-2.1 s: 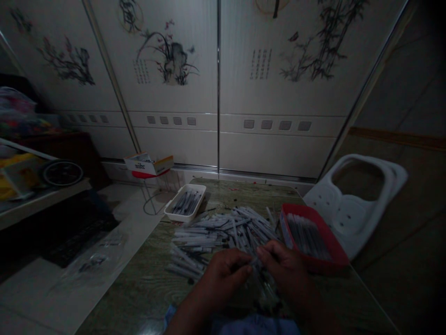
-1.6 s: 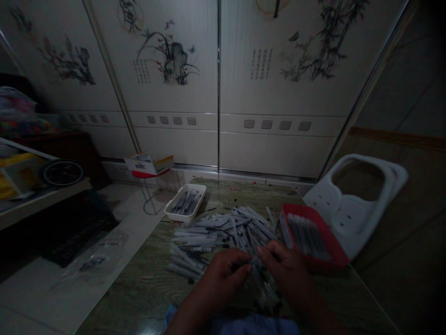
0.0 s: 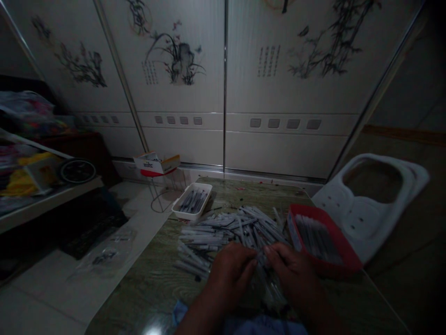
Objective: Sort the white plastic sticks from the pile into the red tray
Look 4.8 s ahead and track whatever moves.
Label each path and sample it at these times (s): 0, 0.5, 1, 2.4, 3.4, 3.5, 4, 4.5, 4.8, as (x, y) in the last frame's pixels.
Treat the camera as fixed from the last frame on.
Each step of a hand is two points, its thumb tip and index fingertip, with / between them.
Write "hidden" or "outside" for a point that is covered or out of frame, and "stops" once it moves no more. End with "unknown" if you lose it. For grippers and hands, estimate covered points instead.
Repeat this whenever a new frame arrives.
translucent white plastic pen stick: (260, 254) (260, 253) (263, 245) (266, 243) (251, 241) (251, 241) (243, 248) stops
left hand: (256, 264)/(262, 260) (256, 262)/(258, 251) unknown
right hand: (266, 248)/(268, 264) (266, 248)/(263, 254) (287, 237)/(286, 250) (290, 236)/(288, 248) (275, 242)/(273, 246) (274, 242)/(271, 245) (258, 255)/(256, 256) stops

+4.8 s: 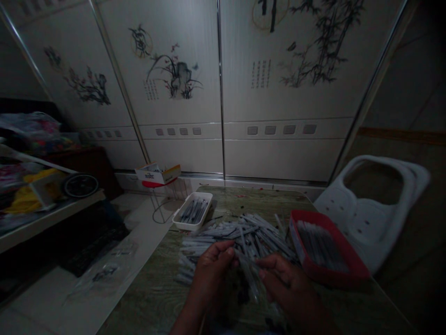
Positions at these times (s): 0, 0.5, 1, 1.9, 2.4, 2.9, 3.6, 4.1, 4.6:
translucent white plastic pen stick: (247, 261) (249, 262) (245, 260) (246, 260) (332, 233) (325, 241) hidden hidden hidden
left hand: (235, 250)/(233, 245) (235, 251)/(235, 246) (230, 244)/(232, 238) (234, 243)/(232, 233) (224, 237)/(221, 230) (219, 236)/(218, 231) (203, 235)/(203, 230) (185, 236)/(183, 232) (159, 239)/(157, 238)
right hand: (261, 268)/(255, 269) (263, 270)/(258, 269) (258, 264)/(251, 267) (262, 275)/(251, 262) (340, 247)/(338, 240) (337, 248)/(331, 244) (340, 247)/(332, 246) (286, 271)/(283, 274) (252, 295)/(249, 299)

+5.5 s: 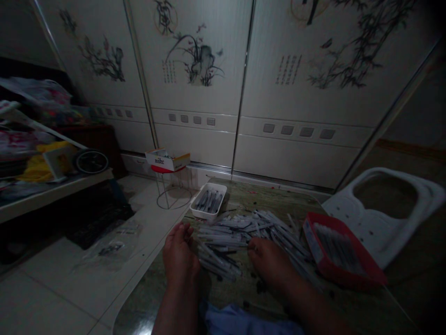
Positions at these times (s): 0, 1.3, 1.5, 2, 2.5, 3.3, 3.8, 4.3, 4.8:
left hand: (185, 227)/(182, 224) (215, 224)/(212, 222) (214, 223)/(212, 222) (215, 224)/(211, 223) (205, 224)/(203, 223) (204, 223)/(202, 223) (230, 224)/(226, 221) (239, 227)/(237, 227) (250, 231)/(246, 232)
right hand: (254, 252)/(250, 253) (271, 249)/(269, 251) (290, 253)/(287, 256) (327, 314)/(328, 319) (282, 315)/(276, 316) (237, 284)/(232, 284) (302, 258)/(299, 260) (292, 271)/(297, 275) (297, 269)/(299, 274)

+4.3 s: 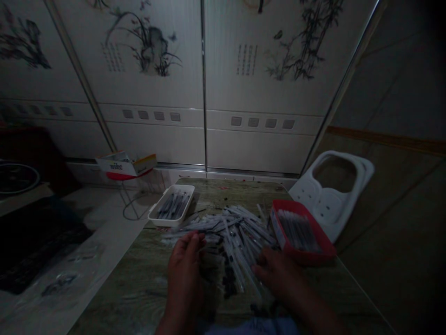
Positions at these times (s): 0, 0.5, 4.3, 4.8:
left hand: (197, 234)/(197, 234) (209, 236)/(208, 237) (197, 242)/(200, 246) (201, 238)/(201, 239)
right hand: (258, 266)/(263, 269) (263, 263)/(264, 268) (266, 255)/(263, 255) (259, 263)/(261, 268)

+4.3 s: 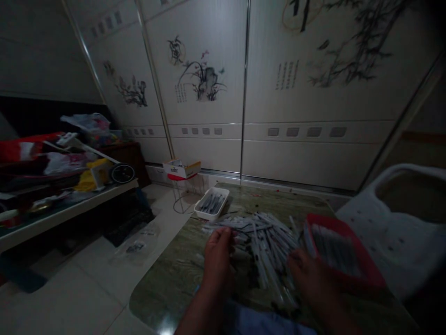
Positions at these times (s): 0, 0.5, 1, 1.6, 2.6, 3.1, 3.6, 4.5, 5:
left hand: (230, 228)/(232, 233) (233, 228)/(233, 230) (240, 230)/(240, 234) (248, 231)/(249, 236) (246, 231)/(246, 237) (244, 230)/(244, 235) (238, 229)/(238, 231) (253, 237)/(253, 241) (257, 244)/(256, 242)
right hand: (290, 259)/(288, 260) (284, 267)/(286, 272) (288, 263)/(291, 271) (296, 281)/(294, 283) (294, 289)/(291, 288) (294, 282)/(293, 284) (292, 278)/(291, 281) (285, 269)/(286, 275) (309, 245)/(303, 235)

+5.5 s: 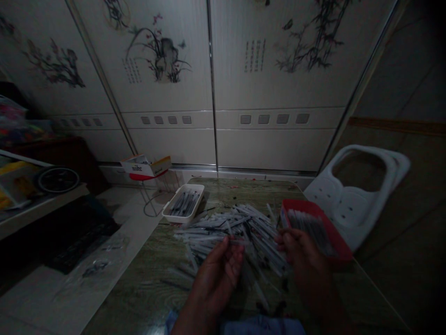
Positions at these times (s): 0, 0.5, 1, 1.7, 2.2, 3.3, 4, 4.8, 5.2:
translucent white plastic pen barrel: (236, 242) (233, 239) (231, 241) (240, 243) (242, 245) (245, 245) (247, 246) stops
right hand: (287, 236)/(279, 235) (270, 297)/(265, 297) (263, 296)/(257, 296) (264, 258)/(265, 257) (264, 254)/(265, 254) (261, 248)/(260, 253) (263, 245)/(264, 260) (266, 245)/(266, 261) (266, 245)/(269, 265)

